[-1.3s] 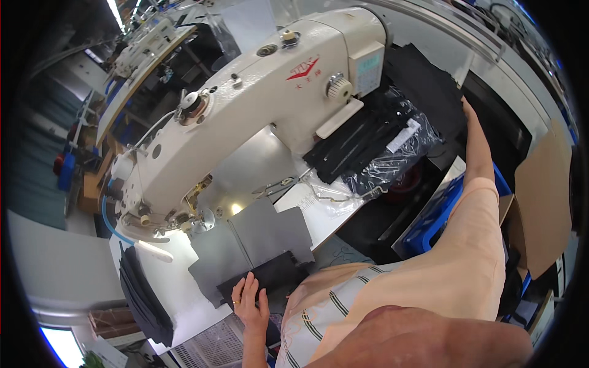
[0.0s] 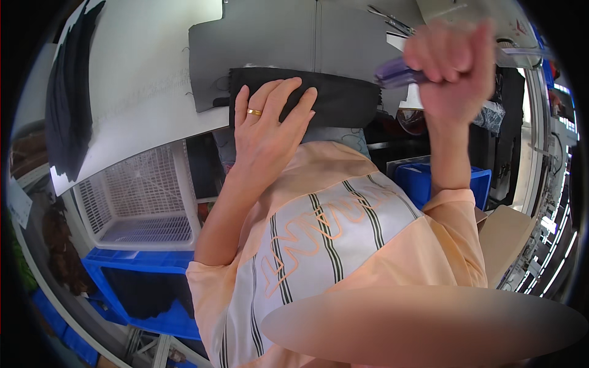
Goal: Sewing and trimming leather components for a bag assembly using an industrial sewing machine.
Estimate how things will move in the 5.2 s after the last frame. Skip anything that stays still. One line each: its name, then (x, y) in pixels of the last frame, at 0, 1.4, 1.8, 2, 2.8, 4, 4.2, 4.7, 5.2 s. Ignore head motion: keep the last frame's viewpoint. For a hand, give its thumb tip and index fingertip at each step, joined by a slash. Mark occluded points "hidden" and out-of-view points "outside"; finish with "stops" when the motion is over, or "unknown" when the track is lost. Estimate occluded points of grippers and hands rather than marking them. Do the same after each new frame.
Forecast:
black zippered leather panel with gray backing: (299, 66) (299, 66) (299, 66) (299, 66) (304, 67) (289, 56) (298, 52) (293, 57) (293, 61)
purple-handled screwdriver: (428, 66) (357, 52) (354, 55) (461, 76) hidden hidden hidden hidden hidden
left hand: (302, 116)/(309, 95) (310, 114)/(310, 98) (308, 116)/(308, 99) (305, 124)/(312, 98) (248, 70)/(255, 64) (247, 10)/outside (243, 48)/(249, 27) (266, 75)/(266, 46) (229, 57)/(226, 32)
right hand: (487, 32)/(462, 74) (352, 17)/(356, 65) (354, 20)/(359, 63) (498, 49)/(489, 74) (516, 117)/(517, 118) (540, 117)/(539, 115) (551, 110)/(553, 105) (318, 41)/(299, 24) (330, 13)/outside

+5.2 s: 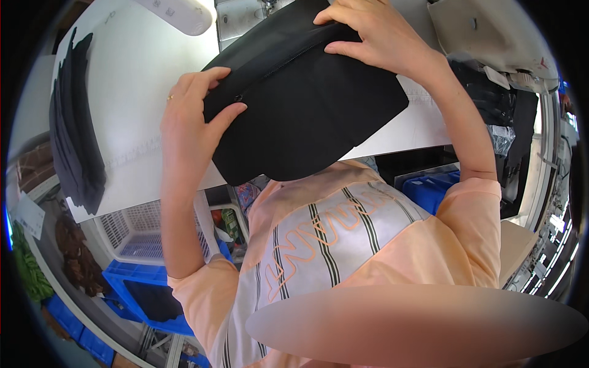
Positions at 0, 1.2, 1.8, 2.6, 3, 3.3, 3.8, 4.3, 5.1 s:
black zippered leather panel with gray backing: (299, 97) (286, 124) (292, 122) (280, 66) (280, 68) (283, 81) (297, 102) (306, 100) (304, 105)
left hand: (233, 102)/(226, 75) (284, 132)/(295, 110) (280, 134)/(291, 104) (196, 40)/(193, 31) (195, 42)/(192, 32) (202, 53)/(200, 40) (262, 76)/(258, 50) (283, 65)/(283, 56) (285, 63)/(287, 55)
right hand: (337, 44)/(337, 26) (347, 105)/(341, 83) (341, 90)/(340, 70) (320, 6)/(323, 15) (320, 4)/(328, 16) (310, 51)/(304, 32) (307, 57)/(316, 51) (304, 54)/(305, 54) (313, 59)/(305, 57)

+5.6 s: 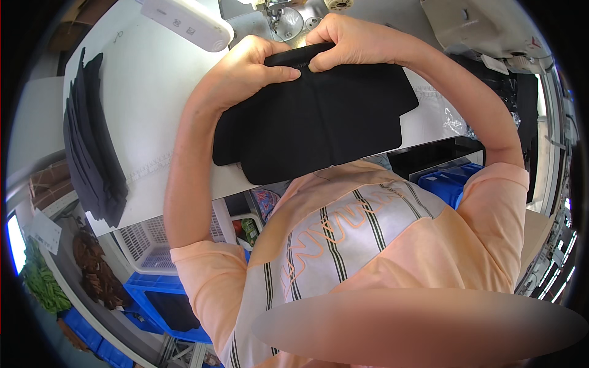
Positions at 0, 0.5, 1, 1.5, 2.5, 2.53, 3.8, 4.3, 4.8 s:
black zippered leather panel with gray backing: (317, 112) (289, 125) (284, 135) (294, 134) (297, 133) (297, 133) (311, 129) stops
metal thread snips: (412, 47) (412, 47) (409, 38) (355, 98) (332, 108) (332, 108) (335, 114) stops
left hand: (296, 76)/(296, 67) (239, 79)/(236, 65) (283, 146)/(281, 123) (321, 151)/(312, 124) (318, 151)/(310, 127) (318, 152)/(309, 127) (326, 153)/(320, 129) (326, 153)/(320, 129) unknown
right hand: (315, 69)/(318, 71) (322, 70)/(337, 77) (412, 43)/(414, 29) (360, 107)/(354, 83) (332, 118)/(336, 98) (332, 118)/(336, 99) (335, 123)/(339, 103) stops

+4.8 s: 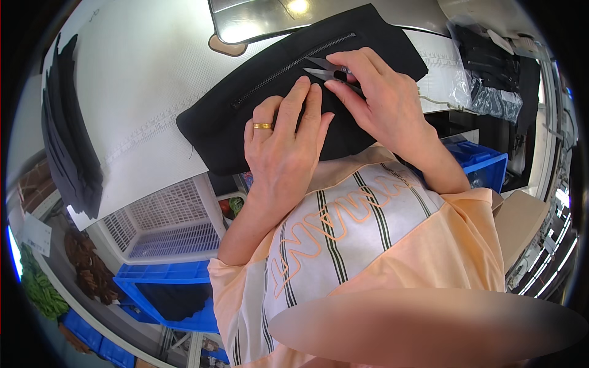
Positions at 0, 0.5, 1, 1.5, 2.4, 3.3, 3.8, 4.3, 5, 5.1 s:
black zippered leather panel with gray backing: (304, 91) (304, 90) (307, 92) (310, 89) (310, 91) (309, 91) (423, 88) (246, 106) (263, 110) (264, 111)
metal thread snips: (333, 71) (332, 70) (343, 62) (345, 63) (328, 70) hidden hidden (439, 58) stops
right hand: (330, 84)/(335, 62) (332, 83)/(334, 61) (341, 76)/(345, 54) (340, 77)/(345, 54) (325, 81)/(334, 65) (405, 65)/(410, 33) (511, 80)/(540, 65) (339, 104)/(324, 79) (367, 84)/(346, 91) (364, 87)/(344, 89)

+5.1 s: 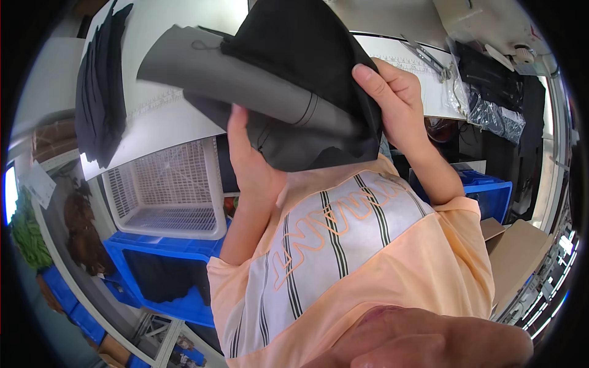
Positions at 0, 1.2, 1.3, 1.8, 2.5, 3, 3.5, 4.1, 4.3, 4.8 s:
black zippered leather panel with gray backing: (276, 87) (294, 86) (296, 85) (303, 87) (302, 87) (293, 79) stops
left hand: (284, 127)/(270, 99) (323, 102)/(307, 74) (325, 102)/(309, 74) (325, 106)/(312, 75) (315, 93)/(305, 80) (319, 101)/(313, 97) (317, 95)/(311, 94) (320, 101)/(313, 101) (318, 98)/(312, 98) (319, 101)/(314, 102)
right hand: (358, 74)/(343, 78) (347, 69)/(340, 81) (341, 77)/(335, 77) (338, 90)/(326, 82) (366, 62)/(371, 52) (338, 102)/(341, 98) (342, 98)/(341, 92) (334, 100)/(338, 97) (344, 95)/(345, 93) (336, 99)/(336, 96)

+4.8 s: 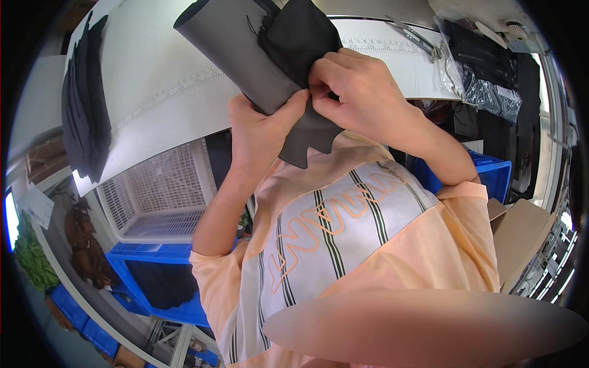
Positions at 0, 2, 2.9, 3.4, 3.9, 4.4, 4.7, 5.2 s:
black zippered leather panel with gray backing: (276, 69) (276, 93) (231, 93) (230, 91) (230, 90) (231, 90) (216, 79) (178, 78)
left hand: (304, 92)/(298, 93) (264, 129)/(281, 106) (222, 121)/(229, 97) (225, 123)/(229, 99) (222, 122)/(229, 98) (222, 122)/(229, 96) (204, 115)/(212, 80) outside

